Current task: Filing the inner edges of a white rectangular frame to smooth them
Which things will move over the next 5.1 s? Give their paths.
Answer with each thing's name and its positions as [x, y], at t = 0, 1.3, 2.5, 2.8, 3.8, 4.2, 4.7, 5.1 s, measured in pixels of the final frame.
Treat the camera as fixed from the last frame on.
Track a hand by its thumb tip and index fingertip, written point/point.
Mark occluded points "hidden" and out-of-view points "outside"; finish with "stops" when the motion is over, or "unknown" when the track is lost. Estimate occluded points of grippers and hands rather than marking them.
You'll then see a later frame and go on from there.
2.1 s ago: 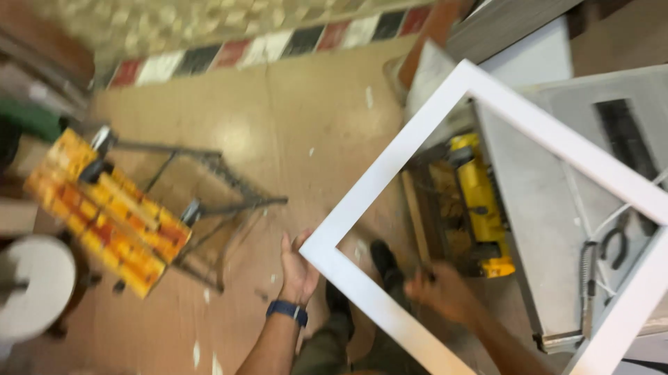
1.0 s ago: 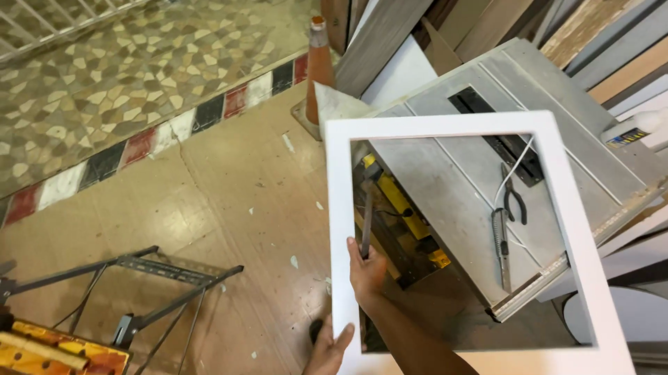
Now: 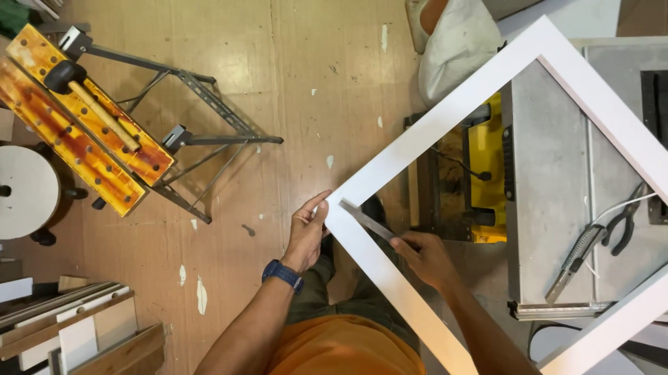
white rectangular frame: [438, 123] [438, 124] [413, 141] [417, 136] [417, 150] [399, 182] [383, 180] [381, 176]
metal hand file with green handle: [381, 230] [388, 191] [469, 118] [374, 216] [390, 244] [411, 239] [449, 132] [463, 121]
left hand: [326, 199]/[330, 190] [320, 208]/[325, 199] [315, 217]/[322, 209] [319, 214]/[328, 206] [372, 227]/[351, 208] [371, 249]/[358, 230] [353, 243]/[338, 229] [347, 244]/[335, 226]
right hand: [394, 241]/[396, 250] [389, 194]/[400, 215] [475, 112]/[475, 145] [382, 221]/[395, 248] [400, 255]/[390, 283] [421, 254]/[420, 278] [455, 137]/[452, 168] [467, 124]/[466, 157]

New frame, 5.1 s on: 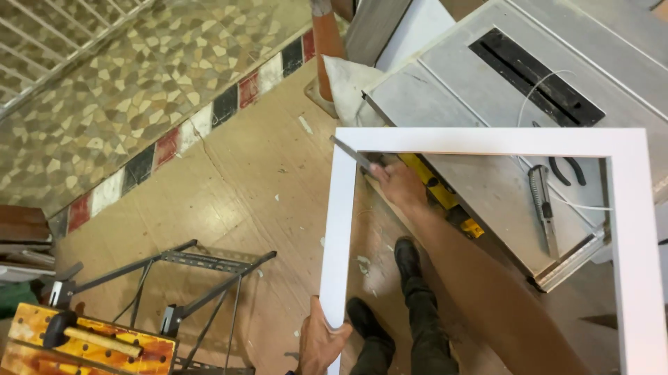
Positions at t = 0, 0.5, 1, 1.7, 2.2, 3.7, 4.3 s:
metal hand file with green handle: [365, 165] [359, 182] [360, 156] [391, 158] [363, 149] [356, 178] [361, 156]
right hand: [371, 164]/[388, 188] [367, 184]/[381, 212] [363, 154]/[373, 177] [394, 165]/[388, 187] [366, 150]/[360, 171] [363, 176]/[376, 202] [362, 153]/[375, 181]

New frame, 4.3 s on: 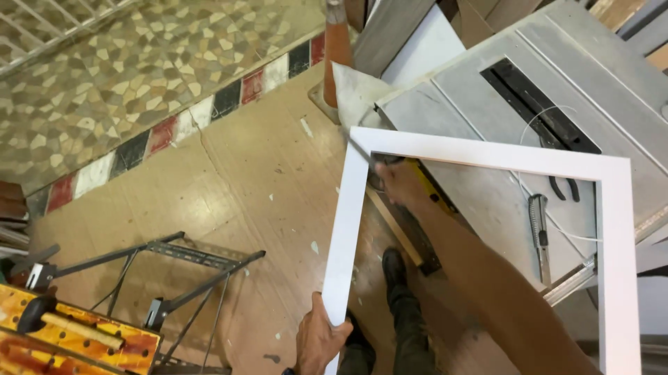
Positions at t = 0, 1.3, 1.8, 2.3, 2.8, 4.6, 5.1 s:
metal hand file with green handle: [373, 165] [402, 211] [430, 97] [410, 89] [386, 89] hidden hidden
left hand: [346, 323]/[325, 307] [327, 336]/[327, 338] [347, 352]/[325, 339] [357, 349]/[329, 340] [363, 360]/[336, 341] unknown
right hand: [375, 162]/[383, 191] [400, 214]/[416, 229] [418, 85]/[412, 116] [384, 88]/[396, 88] [366, 90]/[378, 102] unknown

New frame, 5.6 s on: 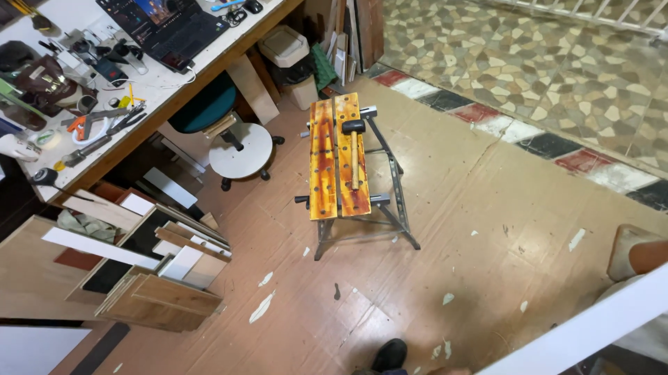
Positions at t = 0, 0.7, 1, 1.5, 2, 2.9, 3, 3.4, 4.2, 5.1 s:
white rectangular frame: [595, 328] [594, 331] [592, 332] [581, 332] [583, 333] [561, 335] [562, 329] [556, 328] [561, 328] [571, 334]
metal hand file with green handle: hidden outside outside outside outside [624, 325] [614, 342] [623, 338] [623, 309] [582, 371]
left hand: [472, 341]/[471, 310] outside outside outside outside outside outside outside outside outside
right hand: [510, 348]/[504, 347] outside outside outside outside [629, 331]/[652, 365] [626, 352]/outside [624, 340]/[638, 371] [635, 318]/[638, 348] outside

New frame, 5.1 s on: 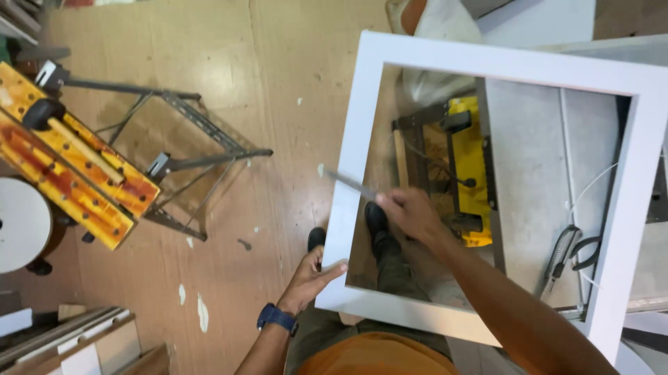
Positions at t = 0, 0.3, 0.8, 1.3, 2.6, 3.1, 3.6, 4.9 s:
white rectangular frame: [352, 170] [352, 173] [353, 167] [353, 167] [353, 166] [349, 171] [351, 168] [363, 145]
metal hand file with green handle: [369, 194] [386, 189] [382, 145] [380, 67] [389, 66] [381, 119] [376, 111] hidden
left hand: [346, 264]/[323, 265] [356, 234]/[336, 224] [357, 234]/[338, 228] [353, 236]/[335, 230] [359, 237]/[335, 235] [355, 240]/[331, 236] [356, 237]/[333, 232] [295, 219]/[338, 233]
right hand: [379, 197]/[398, 214] [392, 188]/[407, 207] [390, 151]/[404, 163] [388, 70]/[408, 88] [398, 67]/[394, 93] [386, 107]/[399, 129] [379, 122]/[387, 142] unknown

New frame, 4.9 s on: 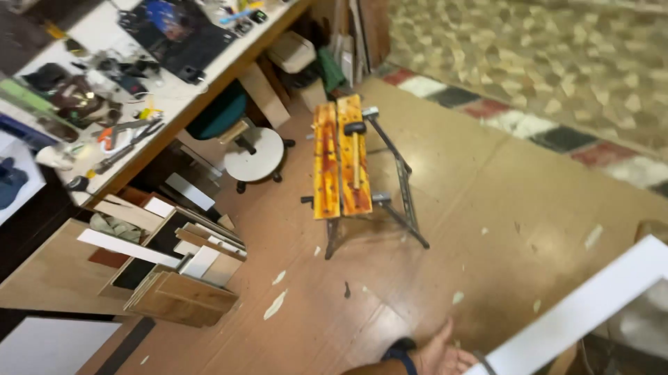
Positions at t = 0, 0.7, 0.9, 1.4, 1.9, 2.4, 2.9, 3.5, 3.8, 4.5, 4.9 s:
white rectangular frame: [574, 318] [557, 335] [524, 343] [568, 346] [596, 374] [607, 357] outside hidden outside outside outside
left hand: [447, 316]/[481, 366] [486, 373]/[487, 372] outside outside/[472, 358] outside/[491, 363] outside/[488, 360] outside unknown

